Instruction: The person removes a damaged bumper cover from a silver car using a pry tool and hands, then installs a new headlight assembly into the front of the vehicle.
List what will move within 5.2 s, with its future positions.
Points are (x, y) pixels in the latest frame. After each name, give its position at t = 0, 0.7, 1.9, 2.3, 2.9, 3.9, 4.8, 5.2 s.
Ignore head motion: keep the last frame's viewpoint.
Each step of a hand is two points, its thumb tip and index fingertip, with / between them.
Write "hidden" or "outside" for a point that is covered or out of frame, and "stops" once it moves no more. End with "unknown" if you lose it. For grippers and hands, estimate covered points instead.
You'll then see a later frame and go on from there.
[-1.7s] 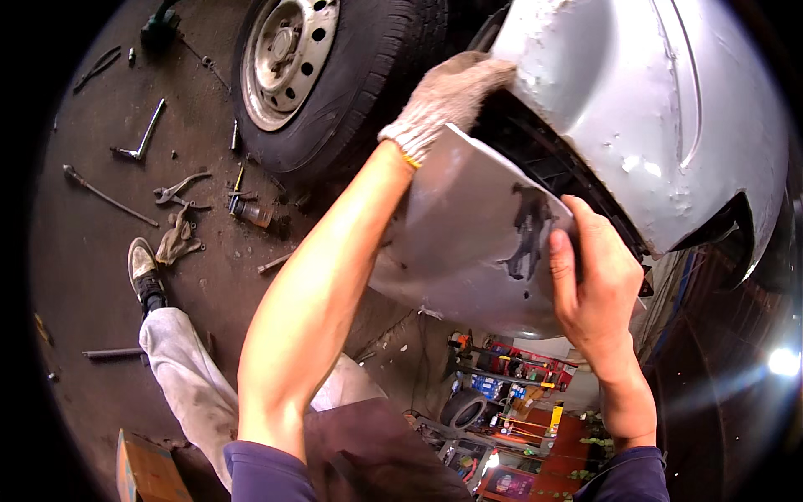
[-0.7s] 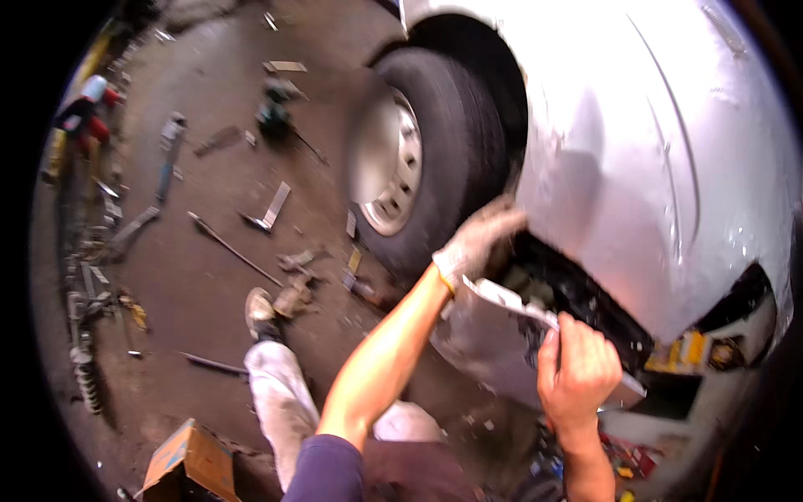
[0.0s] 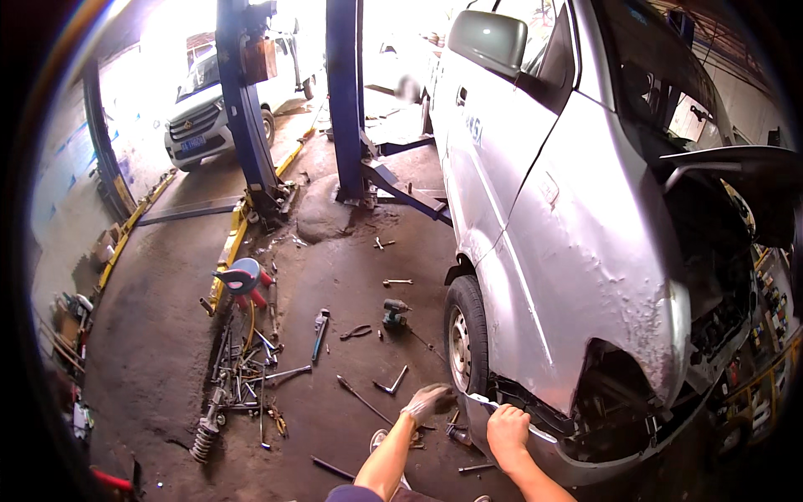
silver front bumper cover: (558, 462) (567, 461) (567, 467) (580, 469) (579, 469) (574, 468) (586, 469) (586, 470)
left hand: (445, 390)/(452, 388) (367, 419)/(374, 420) (520, 403)/(526, 402) stops
right hand: (503, 415)/(513, 407) (480, 428)/(487, 425) unknown

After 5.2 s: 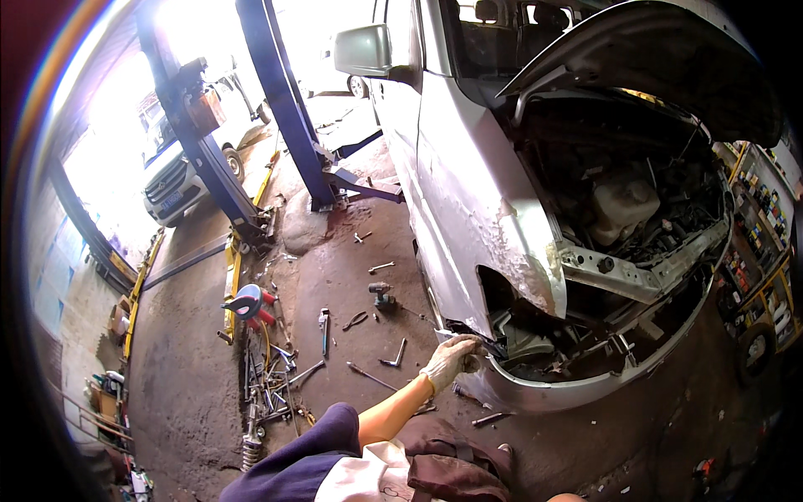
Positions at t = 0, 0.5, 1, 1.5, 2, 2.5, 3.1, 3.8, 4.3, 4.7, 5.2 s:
silver front bumper cover: (552, 397) (551, 396) (549, 395) (549, 395) (519, 392) (512, 393) (510, 393) (535, 397) (536, 396) (520, 389) (520, 389)
left hand: (472, 341)/(480, 341) (471, 341)/(479, 341) (471, 340)/(479, 339) (471, 340)/(479, 339) (465, 339)/(473, 339) (463, 339)/(473, 338) (462, 338)/(472, 338) (467, 340)/(474, 339) (467, 342)/(475, 341) (485, 323)/(493, 320) (514, 208)/(511, 180)

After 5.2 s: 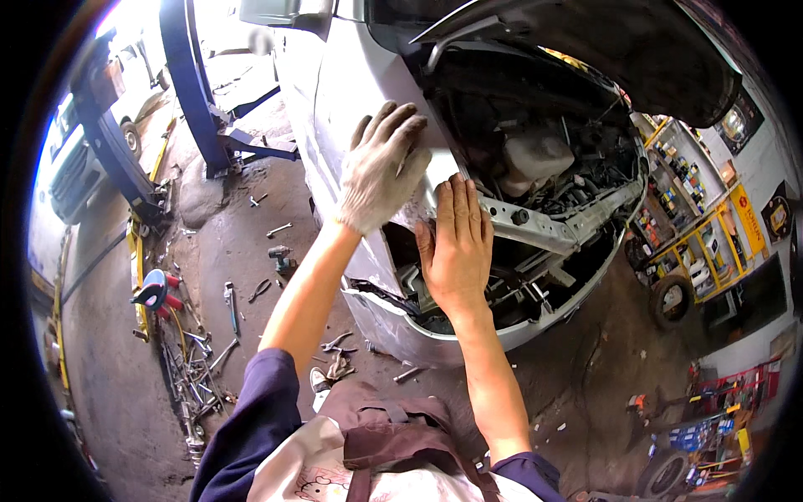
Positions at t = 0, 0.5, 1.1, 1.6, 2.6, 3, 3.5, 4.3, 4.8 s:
left hand: (421, 158)/(419, 129) (465, 302)/(486, 274) (346, 382)/(346, 377) (374, 486)/(377, 484) outside outside outside outside outside
right hand: (423, 227)/(451, 189) (480, 331)/(479, 326) (428, 376)/(426, 373) (351, 354)/(348, 357) (443, 390)/(447, 386) (467, 437)/(472, 429) (438, 474)/(447, 467) (396, 472)/(400, 467) (361, 451)/(359, 463)

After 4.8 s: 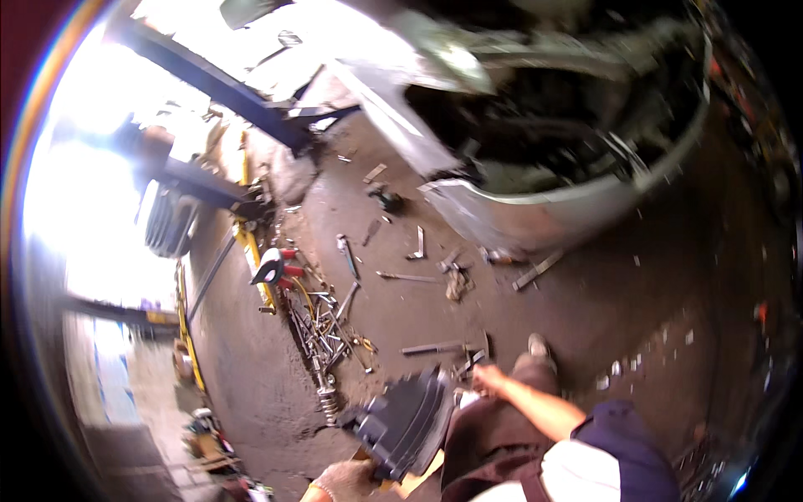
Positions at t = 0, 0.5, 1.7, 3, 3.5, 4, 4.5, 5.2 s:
headlight assembly: (401, 420) (548, 372) (661, 300) (527, 399) (533, 394) (576, 223) (590, 182) (566, 179)
left hand: (374, 485)/(375, 475) (452, 417)/(468, 399) (500, 264)/(526, 265) (536, 312)/(519, 296) (514, 340)/(494, 322) (492, 227)/(478, 221) (491, 190)/(485, 188) (486, 173)/(469, 166)
right hand: (472, 365)/(470, 380) (583, 312)/(555, 308) (752, 267)/(726, 240) (622, 305)/(610, 312) (609, 305)/(606, 312) (683, 214)/(666, 207) (675, 198)/(661, 193) (659, 208)/(642, 202)

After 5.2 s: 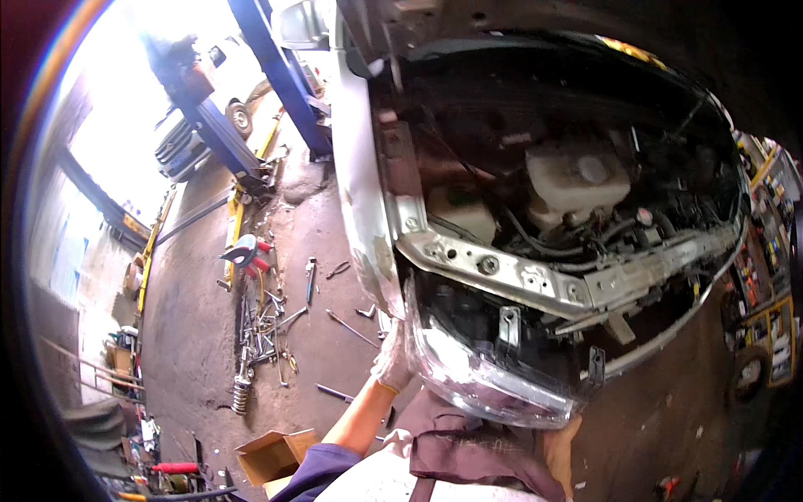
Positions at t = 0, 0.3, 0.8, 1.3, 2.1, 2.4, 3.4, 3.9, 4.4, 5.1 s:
silver front bumper cover: (634, 355) (634, 355) (634, 355) (634, 355) (634, 355) (634, 355) (634, 355) (610, 380) (412, 399) (629, 379)
headlight assembly: (489, 358) (484, 357) (465, 351) (451, 344) (449, 348) (444, 348) (457, 343) (472, 359) (477, 357) (446, 375)
left hand: (419, 325)/(414, 305) (440, 334)/(405, 280) (417, 334)/(406, 326) (400, 321)/(389, 293) (398, 324)/(384, 296) (392, 330)/(376, 302) (400, 331)/(387, 306) (390, 324)/(384, 314) (386, 349)/(383, 349) (373, 357)/(374, 357)
right hand: (576, 401)/(564, 388) (571, 405)/(558, 391) (555, 405)/(544, 392) (536, 398)/(528, 389) (542, 403)/(533, 394) (540, 404)/(533, 396) (537, 348)/(550, 338) (555, 345)/(561, 340) (562, 357)/(566, 351) (544, 394)/(554, 385)

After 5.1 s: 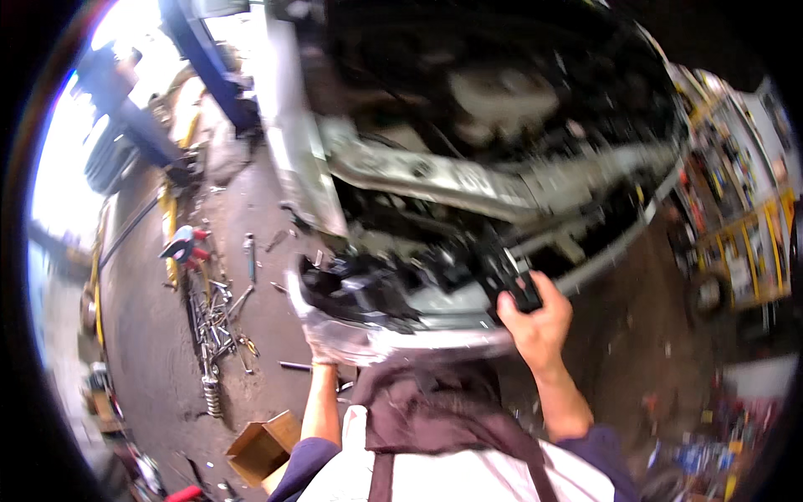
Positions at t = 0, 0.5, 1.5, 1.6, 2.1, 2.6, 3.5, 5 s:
silver front bumper cover: (590, 270) (590, 270) (432, 325) (431, 324) (418, 318) (359, 296) (370, 301) (370, 301)
headlight assembly: (401, 307) (398, 297) (419, 262) (415, 259) (405, 252) (415, 244) (428, 226) (405, 247)
left hand: (326, 311)/(327, 311) (316, 311)/(321, 309) (334, 299)/(332, 293) (333, 298)/(332, 293) (338, 287)/(336, 278) (376, 285)/(392, 276) (405, 273)/(410, 275) (385, 289)/(396, 281)
right hand: (506, 299)/(515, 290) (511, 280)/(518, 276) (492, 241)/(492, 234) (489, 239)/(489, 230) (468, 226)/(471, 219) (499, 216)/(506, 196) (525, 197)/(534, 192) (504, 199)/(511, 190)

